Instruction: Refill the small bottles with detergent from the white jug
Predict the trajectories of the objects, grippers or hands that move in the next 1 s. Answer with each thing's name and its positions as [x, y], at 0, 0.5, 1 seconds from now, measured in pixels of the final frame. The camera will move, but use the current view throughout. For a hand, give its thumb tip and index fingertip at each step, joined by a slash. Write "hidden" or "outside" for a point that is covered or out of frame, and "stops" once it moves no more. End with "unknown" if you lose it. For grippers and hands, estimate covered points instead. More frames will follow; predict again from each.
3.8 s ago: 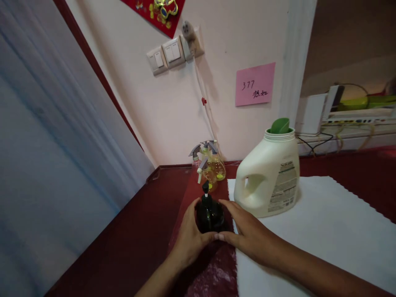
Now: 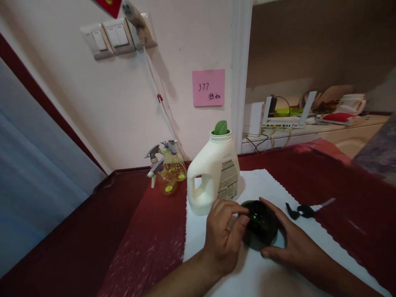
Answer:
left hand: [248, 217]/[247, 212] [199, 172]/[191, 164] [203, 172]/[195, 175]

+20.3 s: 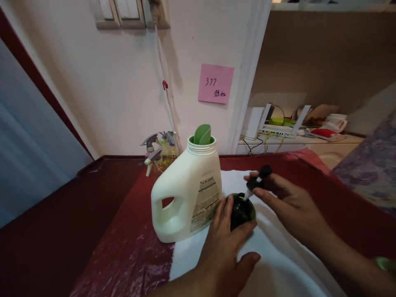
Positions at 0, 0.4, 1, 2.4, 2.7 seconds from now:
black pump head with tube: [256, 181] [245, 192] [246, 194] stops
left hand: [255, 263]/[255, 224] [253, 265]/[256, 229] stops
right hand: [254, 188]/[251, 177] [242, 201]/[238, 192] [244, 201]/[241, 191] [243, 202]/[243, 187] [243, 201]/[241, 190]

